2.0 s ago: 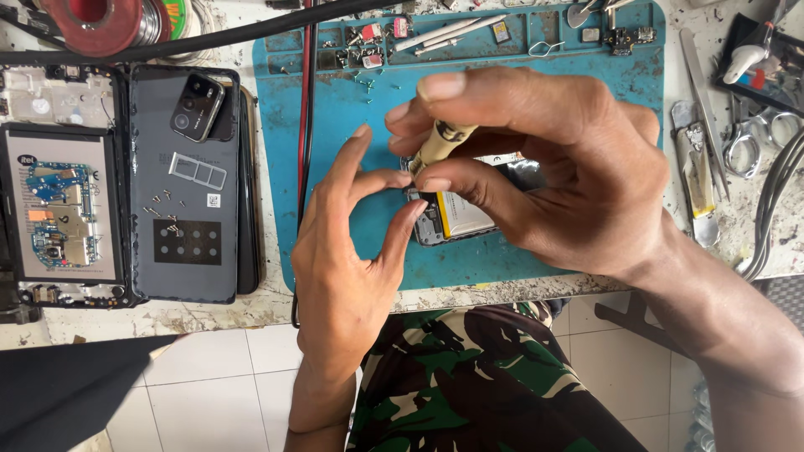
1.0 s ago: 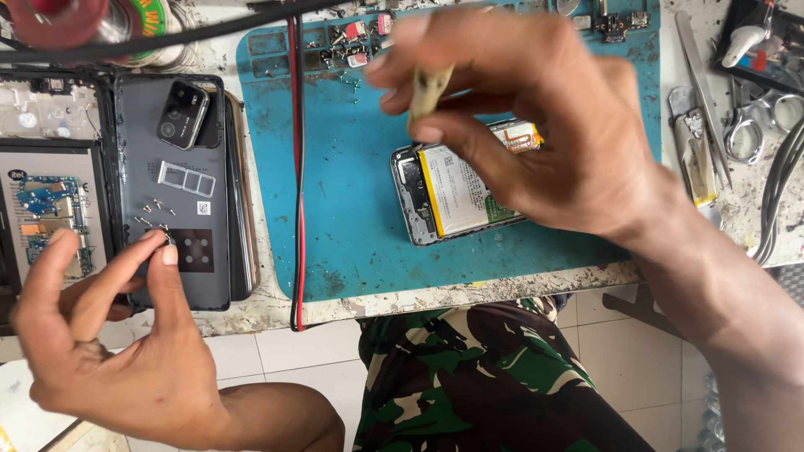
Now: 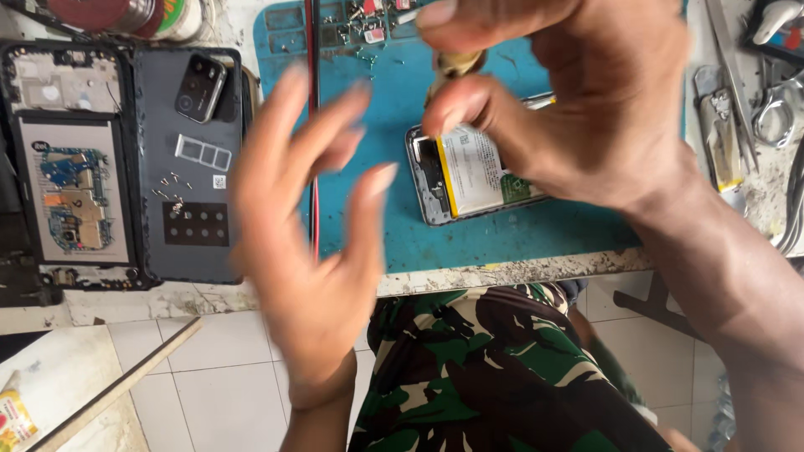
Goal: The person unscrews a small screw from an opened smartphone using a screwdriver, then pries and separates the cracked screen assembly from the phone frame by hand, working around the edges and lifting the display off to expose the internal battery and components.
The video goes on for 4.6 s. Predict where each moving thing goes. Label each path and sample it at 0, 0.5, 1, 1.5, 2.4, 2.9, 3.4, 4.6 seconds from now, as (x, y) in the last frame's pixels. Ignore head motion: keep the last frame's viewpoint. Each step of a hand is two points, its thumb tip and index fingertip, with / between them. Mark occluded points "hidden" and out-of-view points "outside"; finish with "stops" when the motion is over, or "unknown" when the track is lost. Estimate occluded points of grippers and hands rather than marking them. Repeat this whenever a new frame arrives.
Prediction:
cream-handled screwdriver: (452, 70) (548, 113) (503, 108) (624, 43) (476, 100) (521, 110) (528, 105) (507, 77)
left hand: (388, 157)/(294, 97) (514, 157)/(440, 68) (513, 154)/outside (529, 188)/(419, 30) (462, 184)/(371, 57) (481, 186)/(411, 80) (481, 186)/(405, 74) (176, 247)/(24, 213)
right hand: (418, 83)/(432, 33) (542, 147)/(553, 88) (519, 88)/(490, 25) unknown

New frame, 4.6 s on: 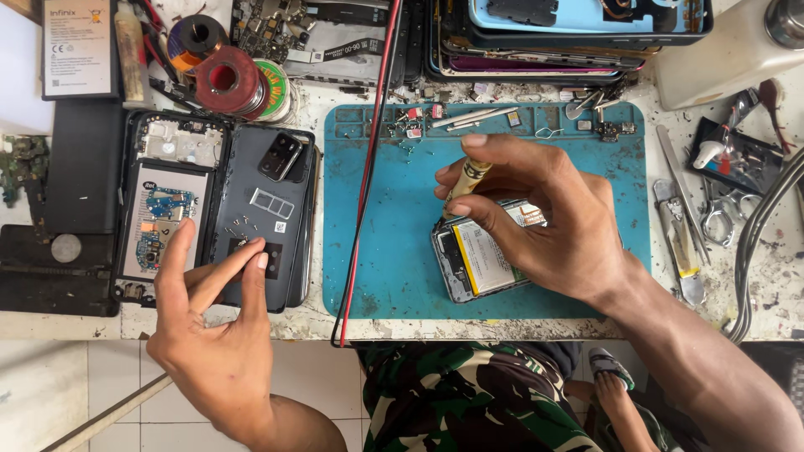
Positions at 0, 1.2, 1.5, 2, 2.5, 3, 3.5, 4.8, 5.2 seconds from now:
cream-handled screwdriver: (465, 186) (451, 232) (463, 214) (465, 218) (463, 222) (461, 213) (457, 207) (769, 282) (674, 233)
left hand: (259, 258)/(193, 225) (261, 258)/(218, 233) (277, 250)/(231, 224) (446, 283)/(367, 215) (466, 261)/(400, 185) (461, 260)/(410, 190) (460, 257)/(414, 192) (323, 259)/(296, 237) (569, 334)/(566, 272)
right hand: (459, 211)/(473, 144) (497, 230)/(469, 231) (490, 217)/(472, 209) (466, 220)/(466, 198) (467, 224)/(468, 200) (474, 226)/(466, 196) (472, 219)/(462, 174) outside/(795, 275) (678, 250)/(692, 228)

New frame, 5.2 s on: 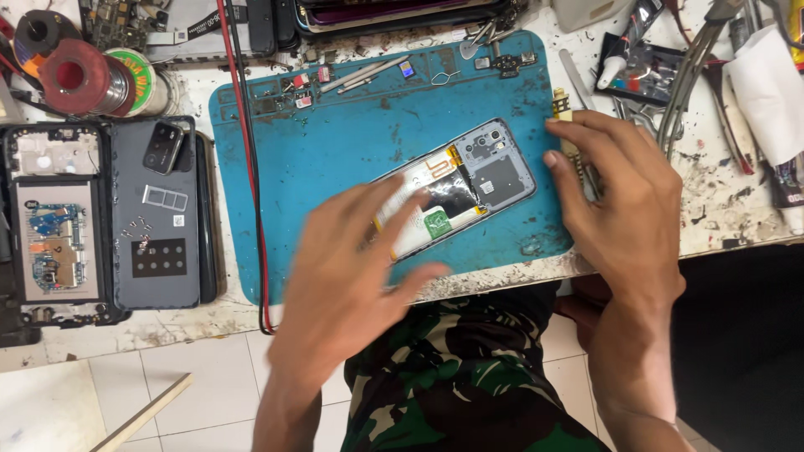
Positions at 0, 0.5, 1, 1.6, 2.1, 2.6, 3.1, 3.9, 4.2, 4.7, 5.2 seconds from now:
cream-handled screwdriver: (570, 141) (563, 156) stops
opened smartphone with cracked screen: (445, 191) (442, 177) (421, 144) (469, 249) (411, 272) (374, 303) (359, 211) (356, 206) (358, 204) (358, 203) (380, 214)
left hand: (440, 271)/(413, 199) (463, 221)/(446, 174) (426, 180)/(414, 150) (458, 317)/(440, 280) (420, 312)/(420, 282) (448, 371)/(365, 236) (403, 257)/(397, 225) (411, 252)/(403, 222) (404, 245)/(392, 217) (400, 239)/(387, 217) (420, 244)/(415, 222)
right hand: (549, 152)/(553, 121) (604, 146)/(623, 126) (672, 169)/(684, 167) (579, 330)/(650, 177) (498, 282)/(486, 249) (461, 303)/(465, 274) (469, 305)/(450, 284) (450, 304)/(441, 291) (449, 294)/(432, 270) (440, 283)/(433, 263) (440, 268)/(418, 208)

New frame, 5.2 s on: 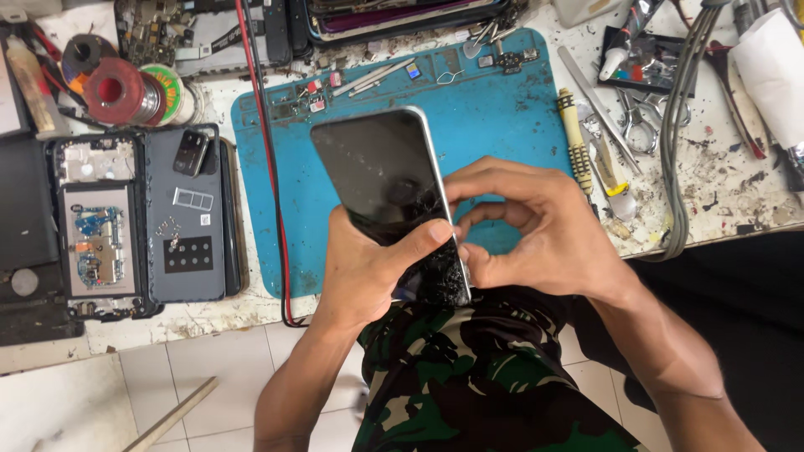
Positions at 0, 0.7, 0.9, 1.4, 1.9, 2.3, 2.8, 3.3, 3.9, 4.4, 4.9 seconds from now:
opened smartphone with cracked screen: (400, 211) (394, 213) (396, 219) (397, 220) (402, 196) (410, 204) (416, 212) (443, 212) (461, 227) (426, 236) (407, 230)
left hand: (442, 229)/(436, 210) (441, 230)/(433, 213) (445, 236)/(439, 210) (453, 244)/(434, 200) (471, 208)/(343, 129) (485, 203)/(359, 135) (494, 212)/(359, 138) (510, 209)/(392, 130) (504, 229)/(437, 146) (481, 233)/(478, 165) (456, 225)/(487, 169)
right hand: (462, 254)/(439, 195) (459, 229)/(438, 193) (457, 213)/(436, 160) (467, 196)/(438, 134) (475, 181)/(463, 105) (490, 174)/(487, 139) (507, 173)/(506, 152) (542, 175)/(552, 162) (570, 229)/(523, 168) (537, 247)/(523, 213) (530, 224)/(538, 211)

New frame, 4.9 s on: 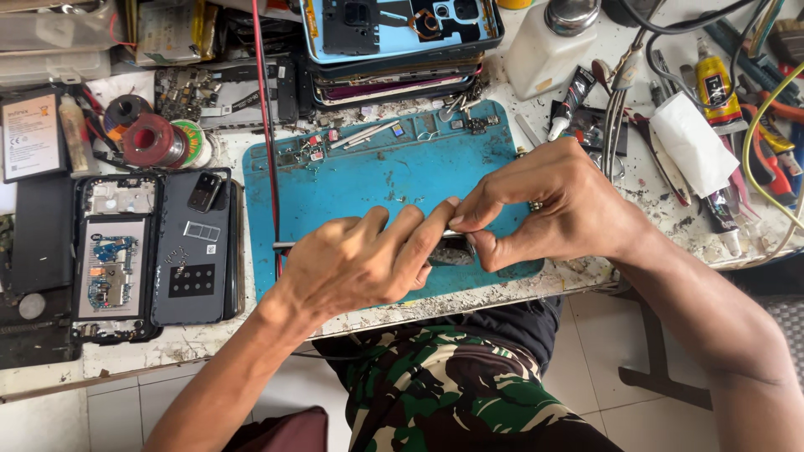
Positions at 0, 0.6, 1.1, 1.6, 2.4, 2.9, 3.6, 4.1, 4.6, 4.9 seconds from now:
opened smartphone with cracked screen: (377, 245) (374, 229) (379, 239) (378, 234) (368, 211) (356, 221) (357, 227) (363, 234) (373, 236) (376, 238)
left hand: (421, 246)/(441, 197) (403, 226)/(440, 196) (415, 239)/(430, 213) (344, 252)/(330, 187) (398, 218)/(367, 177) (403, 226)/(381, 208) (404, 237)/(388, 219) (411, 244)/(398, 227) (421, 252)/(408, 225) (420, 258)/(410, 233)
right hand: (474, 239)/(479, 228) (480, 230)/(469, 212) (480, 260)/(448, 227) (481, 253)/(456, 225) (472, 273)/(454, 240) (453, 280)/(471, 232) (441, 277)/(454, 228) (437, 264)/(461, 216) (438, 254)/(417, 226) (435, 255)/(417, 233)

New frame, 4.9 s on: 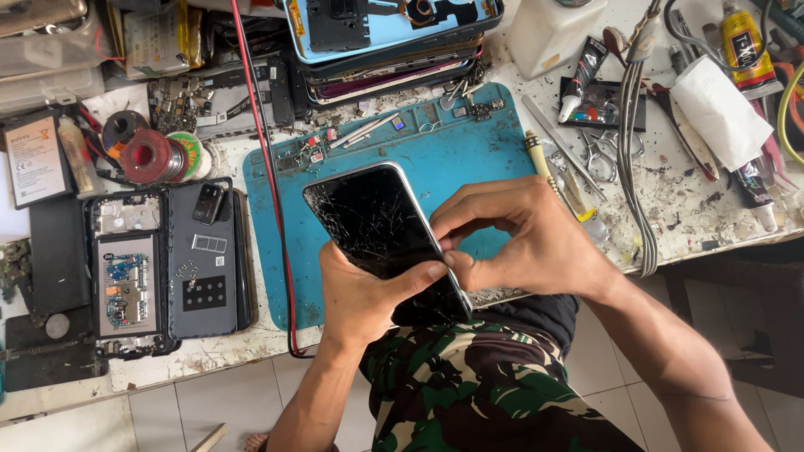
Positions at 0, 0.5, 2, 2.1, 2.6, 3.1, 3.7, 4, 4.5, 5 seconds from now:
opened smartphone with cracked screen: (391, 246) (395, 252) (402, 240) (402, 237) (410, 238) (430, 236) (446, 238) (460, 236) (455, 236) (404, 234)
left hand: (440, 265)/(427, 237) (445, 278)/(428, 253) (459, 261)/(400, 194) (459, 255)/(376, 183) (474, 246)/(339, 216) (490, 248)/(362, 210) (486, 253)/(387, 196) (483, 259)/(405, 194) (472, 264)/(418, 190) (400, 227)/(379, 164)
right hand: (456, 261)/(434, 238) (451, 251)/(429, 184) (459, 204)/(430, 153) (465, 207)/(438, 159) (480, 209)/(458, 163) (501, 193)/(492, 172) (530, 205)/(531, 195) (550, 212)/(553, 205) (546, 223)/(547, 214) (481, 350)/(475, 297)

